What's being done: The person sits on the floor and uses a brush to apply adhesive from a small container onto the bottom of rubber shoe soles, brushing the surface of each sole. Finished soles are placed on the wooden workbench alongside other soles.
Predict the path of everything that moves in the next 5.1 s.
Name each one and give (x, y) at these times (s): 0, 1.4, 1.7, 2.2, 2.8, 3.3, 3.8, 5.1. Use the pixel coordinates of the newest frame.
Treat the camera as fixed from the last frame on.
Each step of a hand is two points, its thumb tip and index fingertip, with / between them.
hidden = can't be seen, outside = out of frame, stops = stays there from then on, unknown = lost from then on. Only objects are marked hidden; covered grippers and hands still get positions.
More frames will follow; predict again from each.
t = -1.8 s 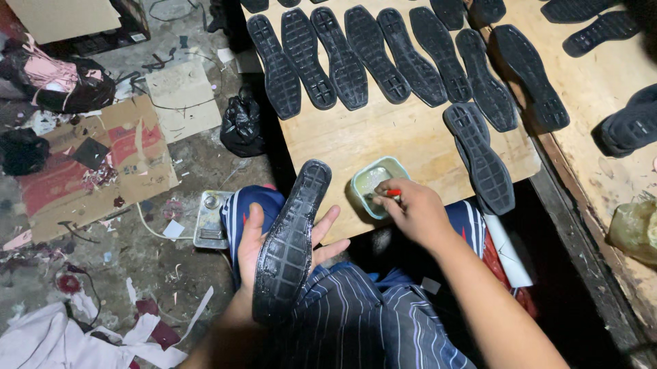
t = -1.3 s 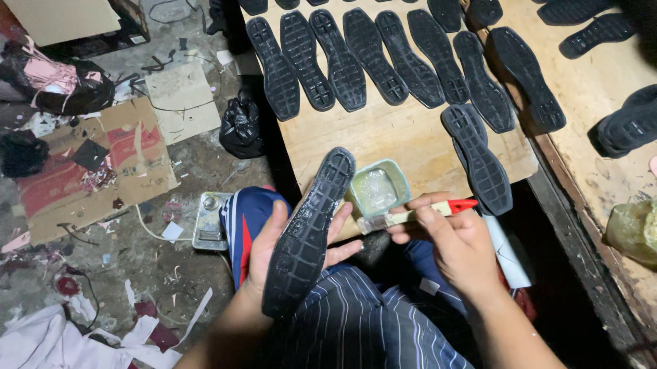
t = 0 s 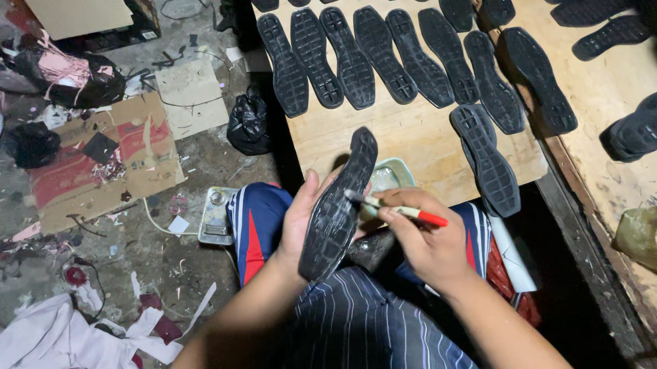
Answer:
brush with red-tipped handle: (395, 210) (375, 284) (382, 299) (405, 255) (423, 229) (453, 200) (487, 176) (404, 193)
black rubber shoe sole: (338, 207) (340, 155) (325, 151) (323, 181) (338, 219) (328, 243) (333, 250) (279, 240)
left hand: (311, 175)/(363, 179) (276, 142)/(334, 113) (255, 135)/(328, 106) (248, 152)/(341, 124) (275, 182)/(361, 174) (263, 215)/(354, 202) (275, 222)/(356, 207) (246, 204)/(312, 189)
right hand: (381, 223)/(380, 212) (362, 287)/(362, 274) (373, 302)/(374, 294) (388, 265)/(395, 248) (405, 232)/(413, 219) (440, 197)/(449, 185) (453, 178)/(465, 168) (408, 202)/(402, 184)

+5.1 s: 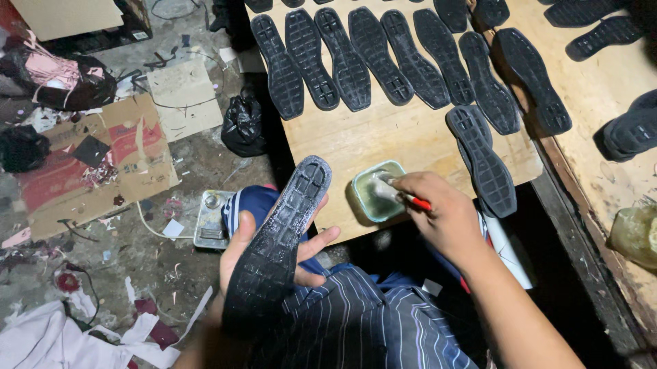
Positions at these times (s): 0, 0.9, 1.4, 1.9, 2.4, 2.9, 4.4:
brush with red-tipped handle: (402, 196) (426, 231) (401, 269) (417, 241) (448, 197) (432, 183) (423, 183)
black rubber shoe sole: (277, 246) (311, 270) (305, 262) (315, 271) (306, 192) (321, 196) (368, 240)
left hand: (243, 210)/(310, 194) (293, 234)/(345, 211) (295, 227)/(338, 207) (300, 233)/(344, 210) (254, 171)/(322, 152) (276, 173)/(339, 161) (298, 188)/(372, 205)
right hand: (406, 205)/(400, 187) (417, 239)/(423, 226) (391, 274)/(394, 259) (415, 245)/(418, 231) (449, 193)/(449, 185) (444, 171)/(429, 185) (470, 235)/(439, 190)

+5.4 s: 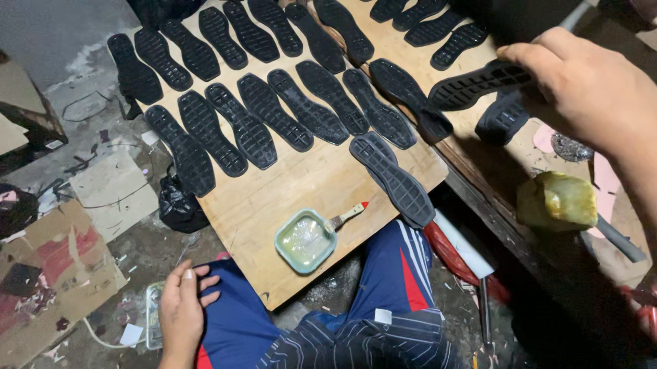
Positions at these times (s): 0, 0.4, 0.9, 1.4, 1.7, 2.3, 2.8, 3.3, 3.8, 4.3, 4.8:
black rubber shoe sole: (485, 84) (490, 55) (486, 55) (475, 75) (475, 77) (472, 74) (476, 59) stops
black rubber shoe sole: (393, 180) (393, 180) (393, 180) (393, 180) (393, 180) (393, 180) (393, 180) (393, 180) (387, 175) (320, 213) (185, 312)
stack of black rubber soles: (505, 116) (505, 116) (505, 116) (505, 116) (505, 116) (505, 116) (505, 116) (505, 116) (505, 116) (505, 116) (535, 94)
left hand: (193, 272)/(193, 260) (203, 270)/(197, 258) (211, 263)/(203, 254) (215, 259)/(200, 244) (224, 255)/(210, 243) (222, 253)/(205, 239) (227, 255)/(206, 243) (221, 257)/(205, 241) (215, 262)/(207, 250) (236, 294)/(237, 262) (166, 288)/(180, 274)
right hand: (524, 97)/(506, 52) (535, 58)/(528, 8) (530, 51)/(525, 5) (516, 57)/(508, 28) (509, 52)/(525, 20) (427, 104)/(466, 70) (446, 86)/(482, 53) (444, 94)/(475, 75) (391, 212)/(403, 180) (355, 263)/(354, 227) (477, 101)/(511, 89)

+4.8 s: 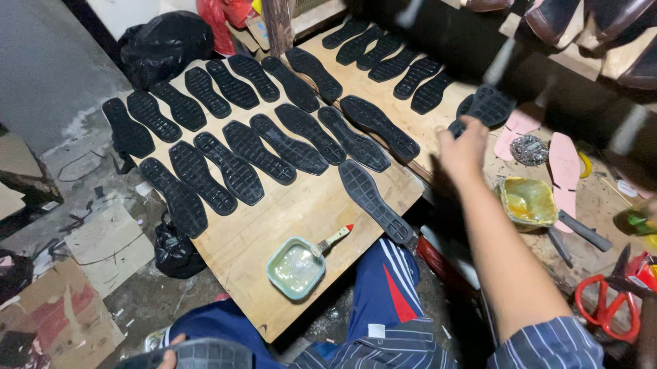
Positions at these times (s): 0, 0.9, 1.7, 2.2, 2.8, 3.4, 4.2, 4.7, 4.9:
brush with red-tipped handle: (335, 238) (335, 238) (335, 238) (335, 238) (334, 238) (351, 241) (292, 265) (311, 269) (338, 262)
black rubber shoe sole: (185, 356) (180, 355) (184, 353) (200, 350) (235, 363) (254, 342) (265, 342) (248, 339) (227, 355)
stack of black rubber soles: (483, 111) (470, 117) (477, 169) stops
left hand: (165, 331)/(178, 317) (189, 327)/(196, 318) (189, 322)/(192, 311) (194, 317)/(192, 306) (203, 342)/(241, 314) (233, 317)/(257, 292) (242, 316)/(265, 294) (226, 319)/(257, 295) (196, 331)/(230, 290)
right hand: (437, 122)/(464, 109) (453, 120)/(462, 125) (462, 172)/(465, 169) (464, 214)/(473, 212) (338, 226)/(333, 242) (352, 233)/(342, 237) (293, 274)/(287, 261) (312, 276)/(310, 262) (342, 269)/(338, 259)

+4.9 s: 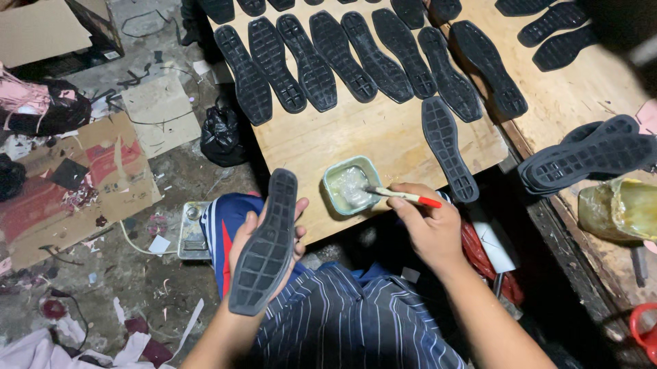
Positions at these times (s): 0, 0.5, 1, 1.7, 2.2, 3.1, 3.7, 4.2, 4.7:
brush with red-tipped handle: (401, 196) (433, 215) (409, 220) (418, 198) (403, 221) (403, 212) (384, 236) (391, 230) (360, 183)
black rubber shoe sole: (266, 242) (293, 262) (306, 263) (322, 252) (317, 257) (288, 250) (289, 254) (289, 246) (271, 238)
left hand: (248, 210)/(283, 186) (277, 258)/(319, 200) (289, 265)/(325, 206) (309, 282)/(332, 212) (306, 278)/(331, 210) (266, 245)/(312, 189) (267, 247)/(317, 187) (265, 239)/(311, 188) (248, 232)/(275, 186)
right hand: (399, 204)/(397, 194) (417, 221)/(417, 206) (391, 229)/(391, 219) (411, 197)/(416, 193) (387, 227)/(395, 217) (391, 220)/(392, 206) (372, 243)/(369, 230) (373, 237)/(374, 222) (353, 189)/(352, 177)

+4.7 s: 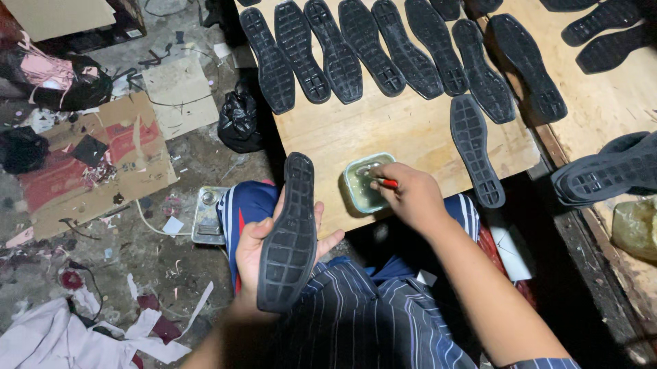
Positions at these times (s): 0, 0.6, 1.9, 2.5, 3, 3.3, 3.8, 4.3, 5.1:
brush with red-tipped handle: (382, 181) (410, 171) (415, 272) (393, 273) (396, 290) (392, 259) (389, 281) (432, 262) (395, 190)
black rubber shoe sole: (288, 233) (287, 223) (327, 187) (323, 163) (329, 154) (353, 166) (354, 169) (335, 157) (318, 203)
left hand: (266, 226)/(295, 180) (264, 218)/(300, 172) (291, 206)/(331, 137) (289, 187)/(314, 111) (296, 178)/(314, 104) (320, 180)/(352, 116) (320, 177)/(354, 116) (301, 176)/(329, 110) (302, 208)/(303, 168)
right hand: (373, 187)/(373, 174) (405, 178)/(407, 166) (395, 275)/(392, 262) (383, 283)/(381, 265) (377, 297)/(372, 283) (381, 270)/(378, 251) (378, 289)/(371, 279) (415, 268)/(418, 252) (385, 193)/(390, 185)

